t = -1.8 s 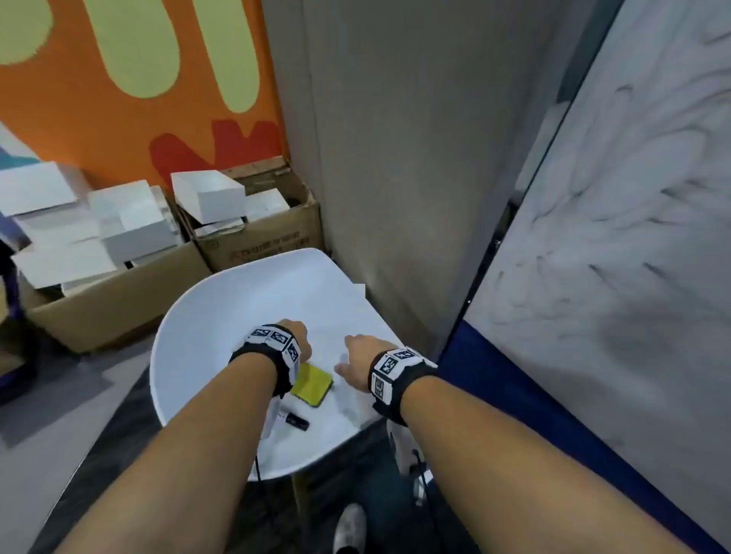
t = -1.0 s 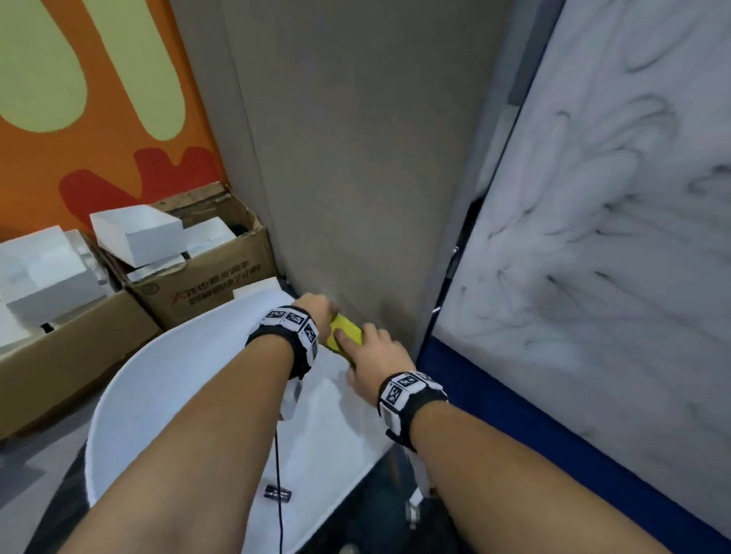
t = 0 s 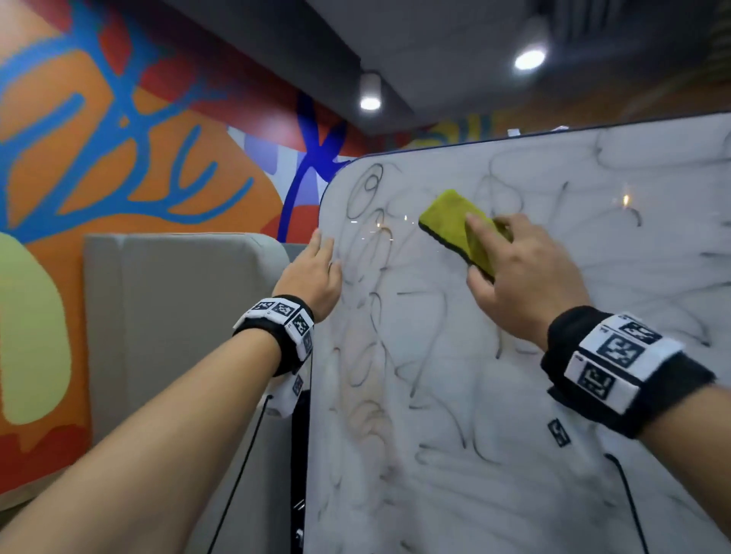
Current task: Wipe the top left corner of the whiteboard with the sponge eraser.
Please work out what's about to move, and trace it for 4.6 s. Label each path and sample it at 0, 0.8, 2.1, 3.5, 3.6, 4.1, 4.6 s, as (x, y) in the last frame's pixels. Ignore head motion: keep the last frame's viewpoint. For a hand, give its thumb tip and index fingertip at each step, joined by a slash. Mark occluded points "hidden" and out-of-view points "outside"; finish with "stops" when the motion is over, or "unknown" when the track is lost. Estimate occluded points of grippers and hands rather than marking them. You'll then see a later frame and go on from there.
yellow sponge eraser: (463, 230) (373, 175) (408, 152) (379, 203) (388, 192) (357, 220) (351, 262)
left hand: (336, 261)/(331, 239) (350, 230)/(337, 191) (347, 297)/(331, 201) (350, 296)/(328, 224) (348, 296)/(330, 232) (347, 309)/(336, 276) (347, 312)/(334, 281)
right hand: (475, 272)/(475, 221) (382, 212)/(368, 173) (414, 198)/(412, 151) (388, 245)/(378, 208) (392, 238)/(386, 196) (380, 257)/(357, 226) (378, 290)/(352, 266)

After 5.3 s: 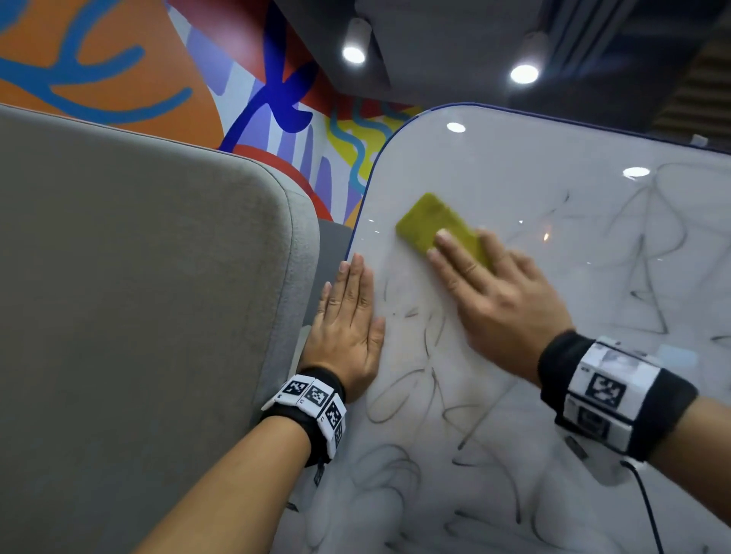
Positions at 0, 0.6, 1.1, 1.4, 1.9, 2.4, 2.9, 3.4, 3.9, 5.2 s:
yellow sponge eraser: (442, 235) (477, 214) (425, 287) (431, 271) (469, 243) (574, 149) outside outside (690, 143) (605, 178)
left hand: (376, 316)/(363, 268) (374, 316)/(363, 268) (362, 327)/(351, 275) (359, 336)/(347, 284) (374, 337)/(361, 285) (468, 204)/(462, 148) (565, 175)/(566, 112) (558, 186)/(559, 121) (551, 189)/(551, 125) (553, 193)/(552, 132)
right hand: (469, 287)/(439, 246) (482, 272)/(467, 222) (433, 348)/(411, 299) (447, 326)/(426, 279) (479, 299)/(460, 251) (560, 226)/(563, 160) (667, 195)/outside outside (650, 228)/(663, 168) (578, 256)/(578, 205)

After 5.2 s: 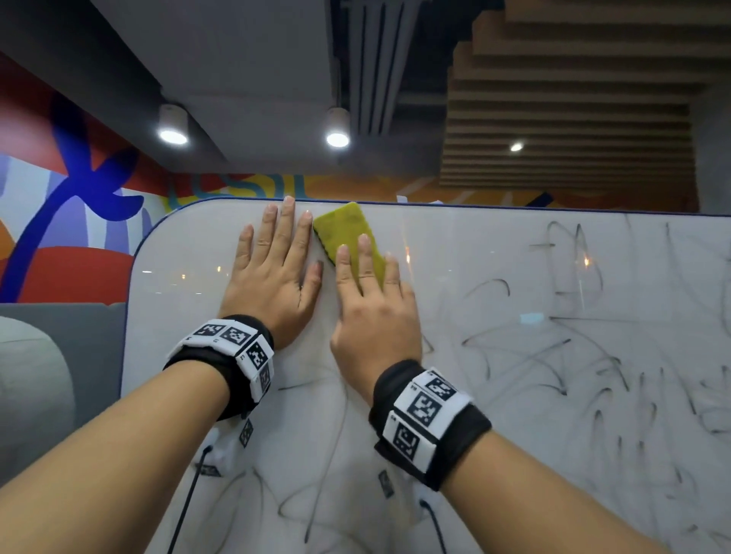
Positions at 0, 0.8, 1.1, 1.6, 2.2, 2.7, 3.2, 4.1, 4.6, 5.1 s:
yellow sponge eraser: (349, 243) (391, 236) (451, 230) (495, 231) (359, 265) (289, 330) (321, 305) (367, 284) (384, 332) (379, 386)
left hand: (317, 263)/(302, 213) (315, 266)/(303, 215) (318, 266)/(304, 216) (318, 269)/(305, 218) (253, 313)/(251, 263) (244, 327)/(240, 278) (244, 327)/(240, 278) (241, 330)/(237, 280) (238, 331)/(236, 281) (234, 337)/(231, 287)
right hand: (348, 313)/(343, 266) (392, 310)/(391, 256) (428, 287)/(443, 236) (472, 283)/(487, 238) (363, 337)/(360, 278) (295, 403)/(284, 340) (310, 374)/(316, 310) (341, 317)/(362, 255) (358, 368)/(377, 308) (355, 422)/(371, 357)

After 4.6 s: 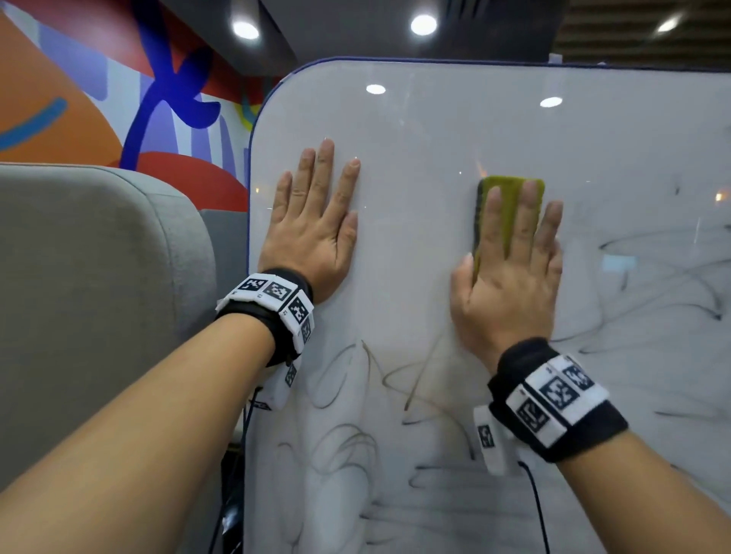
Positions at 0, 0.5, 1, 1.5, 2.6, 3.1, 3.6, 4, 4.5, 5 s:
yellow sponge eraser: (507, 225) (492, 282) (393, 290) (369, 282) (272, 377) (272, 379) (266, 420) (267, 435) (268, 467) outside
left hand: (349, 212)/(348, 159) (345, 218)/(343, 164) (344, 224)/(340, 171) (293, 352)/(278, 302) (270, 437)/(241, 404) (246, 459)/(247, 438) (243, 503)/(248, 483) outside outside outside
right hand: (470, 262)/(503, 197) (460, 315)/(489, 251) (377, 342)/(371, 282) (370, 335)/(353, 278) (290, 426)/(248, 391) (284, 435)/(245, 397) (277, 474)/(241, 439) (277, 482)/(241, 447) (282, 515)/(245, 479) outside

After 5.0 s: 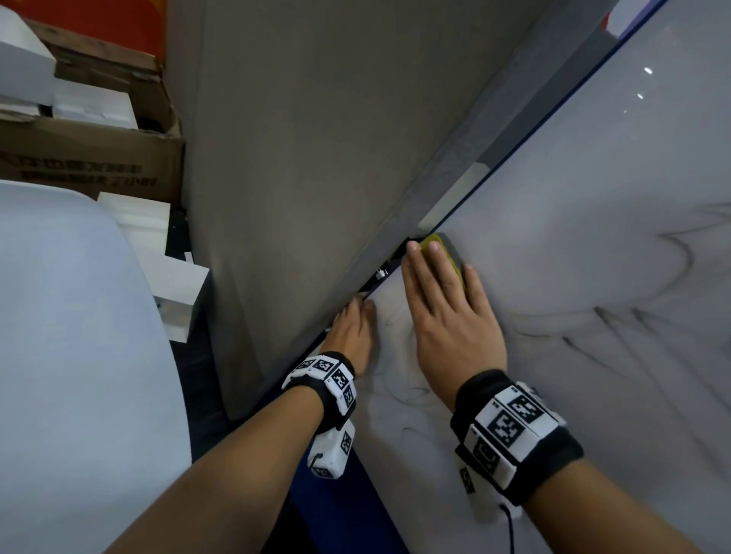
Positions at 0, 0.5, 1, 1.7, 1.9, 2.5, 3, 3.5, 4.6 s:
yellow sponge eraser: (442, 260) (384, 318) (377, 326) (349, 374) (362, 368) (383, 361) (365, 385) (380, 380) outside
left hand: (366, 301)/(370, 296) (349, 314)/(353, 311) (348, 332)/(348, 312) (322, 363)/(326, 323) (320, 376)/(326, 323) (309, 384)/(329, 333) (302, 389)/(311, 343) (355, 376)/(332, 331) (683, 130)/outside
right hand: (427, 307)/(415, 254) (365, 359)/(362, 316) (352, 359)/(354, 319) (321, 403)/(323, 361) (344, 396)/(341, 356) (349, 388)/(350, 340) (329, 414)/(331, 371) (342, 413)/(343, 365) outside

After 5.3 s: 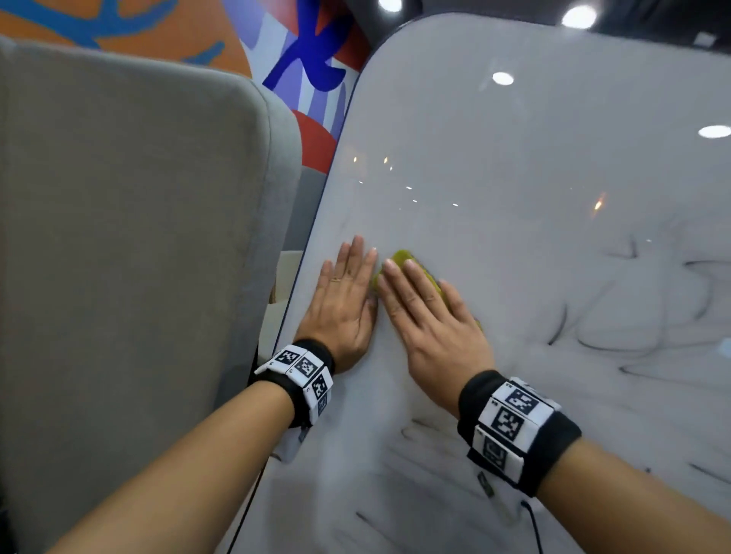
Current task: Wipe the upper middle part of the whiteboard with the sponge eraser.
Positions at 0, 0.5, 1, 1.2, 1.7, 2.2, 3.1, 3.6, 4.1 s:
yellow sponge eraser: (416, 279) (710, 60) outside outside outside outside outside outside outside
left hand: (370, 296)/(369, 252) (536, 135)/(536, 71) (587, 132)/(573, 59) (669, 150)/(696, 76) outside outside outside outside outside
right hand: (418, 323)/(391, 274) (661, 121)/(724, 33) outside (702, 140)/outside outside outside outside outside outside

